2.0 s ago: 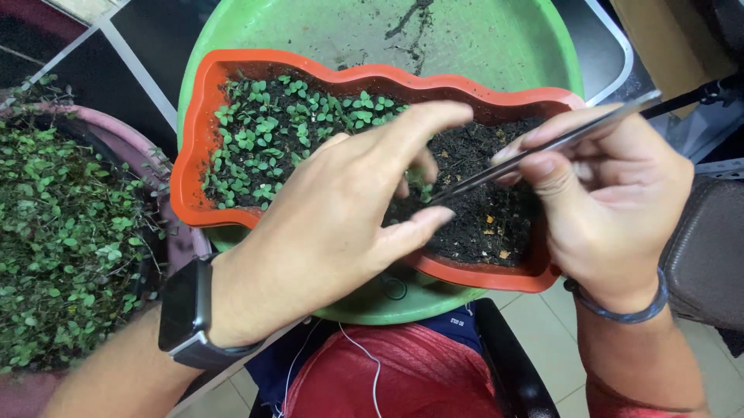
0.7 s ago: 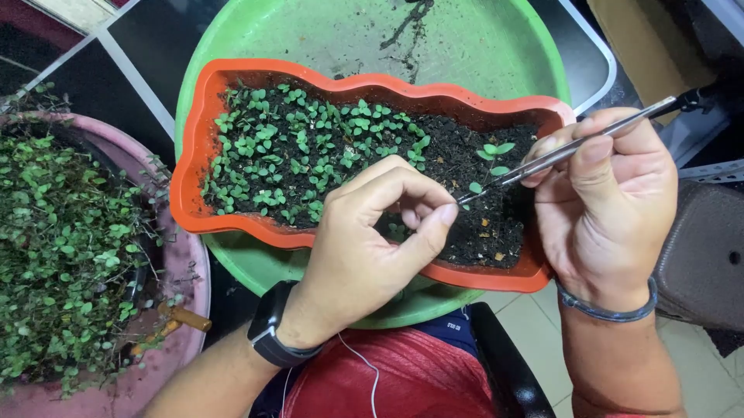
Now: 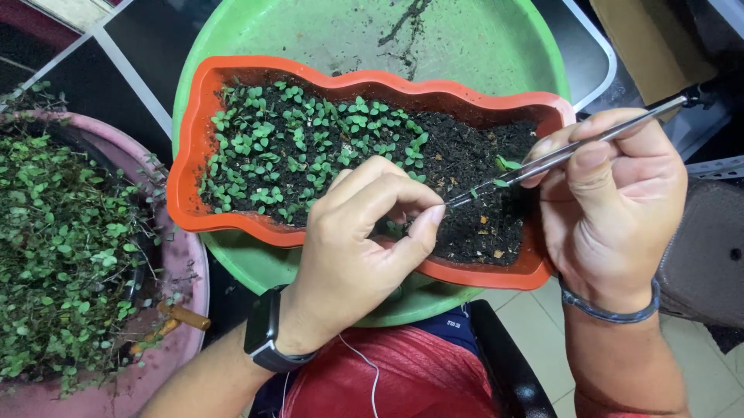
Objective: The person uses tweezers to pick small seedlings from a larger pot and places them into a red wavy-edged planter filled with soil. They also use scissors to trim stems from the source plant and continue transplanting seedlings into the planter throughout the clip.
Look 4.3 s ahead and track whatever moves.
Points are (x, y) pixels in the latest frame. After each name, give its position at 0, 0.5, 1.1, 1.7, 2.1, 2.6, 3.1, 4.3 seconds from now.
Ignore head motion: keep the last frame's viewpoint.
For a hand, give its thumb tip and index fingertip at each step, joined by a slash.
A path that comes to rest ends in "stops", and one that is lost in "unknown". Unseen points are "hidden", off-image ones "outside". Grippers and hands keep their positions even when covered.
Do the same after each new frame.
metal tweezers: (565, 152) (574, 164) (479, 199) (462, 196) (457, 196) (481, 186) (474, 190) (523, 195)
small green seedling cutting: (488, 183) (478, 184) (418, 201) (410, 199) (407, 202) (414, 202) stops
left hand: (437, 205)/(432, 219) (382, 220)/(378, 205) (359, 273)/(359, 256) (356, 268)/(359, 259) (356, 270)/(357, 260) (357, 271)/(357, 260) (356, 271)/(356, 260) (363, 283)/(356, 258)
right hand: (591, 150)/(580, 137) (564, 164)/(574, 154) (462, 205)/(462, 203) (447, 208)/(449, 197) (443, 207)/(444, 194) (469, 195)/(469, 187) (465, 204)/(458, 189) (514, 194)/(513, 195)

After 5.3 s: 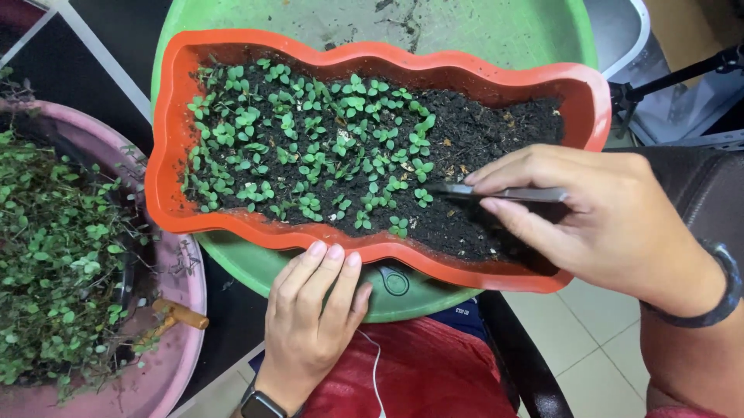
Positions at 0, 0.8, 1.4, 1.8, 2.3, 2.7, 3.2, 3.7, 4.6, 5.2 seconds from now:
metal tweezers: (495, 193) (482, 226) (474, 227) (466, 218) (509, 176) (547, 133) (596, 79) (549, 98) hidden hidden
black-handled scissors: (389, 279) (389, 279) (389, 279) (389, 279) (389, 279) (389, 279) (389, 279) (385, 280) (400, 250) (387, 250)
left hand: (370, 282)/(356, 258) (368, 279)/(359, 259) (369, 279)/(359, 259) (368, 278)/(359, 259) (368, 278)/(358, 260) (366, 278)/(356, 259) (365, 288)/(359, 265) (213, 401)/(245, 339) outside (48, 179)/(26, 164)
right hand: (484, 208)/(477, 195) (461, 243)/(472, 229) (463, 235)/(469, 228) (452, 230)/(454, 219) (498, 180)/(500, 180) unknown

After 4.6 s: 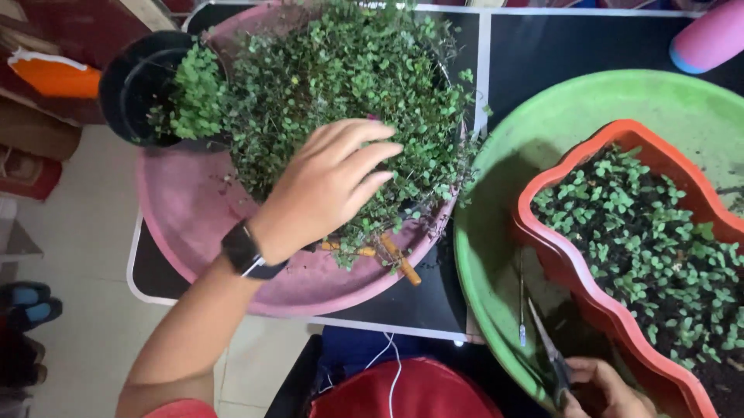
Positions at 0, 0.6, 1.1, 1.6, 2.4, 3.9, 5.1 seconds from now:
black-handled scissors: (553, 355) (542, 346) (541, 346) (544, 342) (479, 199) (498, 202) (512, 63)
left hand: (386, 177)/(396, 150) (446, 119)/(446, 101) (454, 149)/(445, 152) (401, 214)/(397, 186) (246, 206)/(240, 187) (221, 137)/(242, 144) (316, 228)/(314, 230)
right hand: (567, 400)/(569, 363) (554, 388)/(559, 356) (551, 384)/(552, 354) (547, 379)/(556, 351) (426, 230)/(443, 214) (445, 218)/(459, 206) (479, 99)/(484, 88)

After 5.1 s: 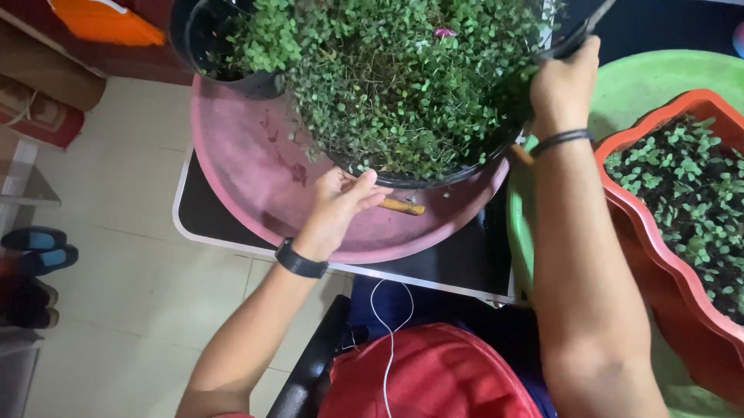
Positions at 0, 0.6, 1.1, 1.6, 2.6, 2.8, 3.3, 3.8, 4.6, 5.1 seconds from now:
black-handled scissors: (587, 26) (743, 84) (614, 308) (601, 303) (531, 182) (539, 176) (578, 165) (576, 120) (577, 130) (578, 139)
large black pot of leafy plants: (413, 64) (423, 73) (423, 73) (423, 73) (419, 73) (424, 71) (432, 79) (428, 72) (414, 94) (408, 122)
mini rake with wooden handle: (520, 152) (520, 152) (515, 138) (526, 208) (316, 220) stops
left hand: (375, 175)/(370, 178) (471, 234)/(468, 232) (523, 169)/(525, 174) (534, 252)/(540, 245) (245, 137)/(265, 124) (269, 92)/(287, 95) (285, 80)/(305, 76) (270, 91)/(306, 101) (351, 205)/(354, 183) (384, 214)/(369, 210)
right hand: (548, 61)/(556, 48) (658, 103)/(681, 87) (579, 337)/(577, 317) (571, 331)/(573, 315) (482, 208)/(490, 196) (488, 202)/(499, 193) (517, 175)/(538, 174) (529, 139)/(545, 144) (562, 33)/(569, 37) (526, 191)/(530, 155)

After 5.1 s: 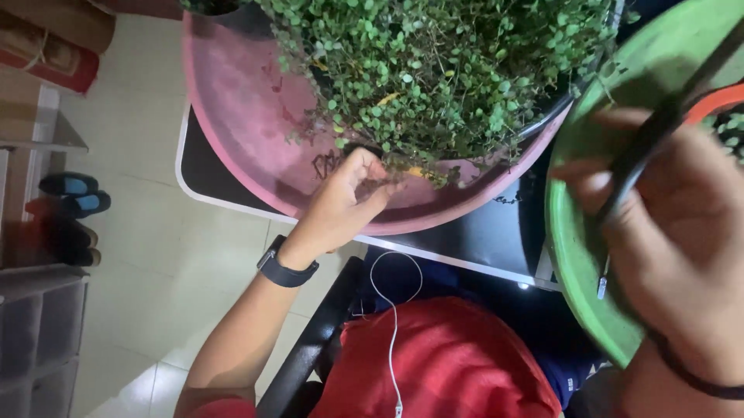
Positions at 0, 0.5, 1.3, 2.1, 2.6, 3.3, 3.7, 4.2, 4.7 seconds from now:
black-handled scissors: (674, 107) (443, 247) (384, 263) (377, 271) (382, 276) (373, 269) (358, 246) (354, 235) (553, 286)
small green seedling cutting: hidden (384, 166) (340, 211) (338, 219) (330, 222) (331, 231) (339, 233) (336, 236) (352, 229)
left hand: (396, 187)/(379, 182) (344, 192)/(357, 163) (334, 216)/(334, 209) (336, 229)/(334, 220) (321, 231)/(321, 223) (324, 239)/(323, 238) (330, 243)/(335, 243) (327, 241)/(336, 243) (363, 229)/(349, 200)
right hand: (581, 179)/(594, 127) (446, 300)/(430, 286) (398, 314)/(385, 305) (390, 327)/(378, 311) (397, 328)/(381, 312) (385, 320)/(374, 304) (373, 303)/(358, 286) (366, 289)/(357, 280) (543, 327)/(566, 295)

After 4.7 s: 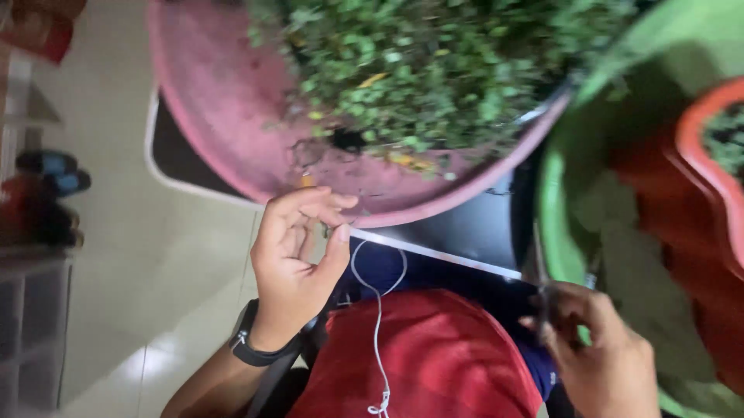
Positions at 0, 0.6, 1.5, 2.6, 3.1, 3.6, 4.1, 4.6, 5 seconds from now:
black-handled scissors: (543, 284) (645, 322) outside stops
small green seedling cutting: (330, 228) (664, 292) outside outside outside outside outside outside outside
left hand: (342, 227)/(326, 196) (672, 294)/(697, 253) outside outside outside outside outside outside outside
right hand: (530, 324)/(555, 292) (651, 375)/(634, 346) outside outside outside outside outside outside outside

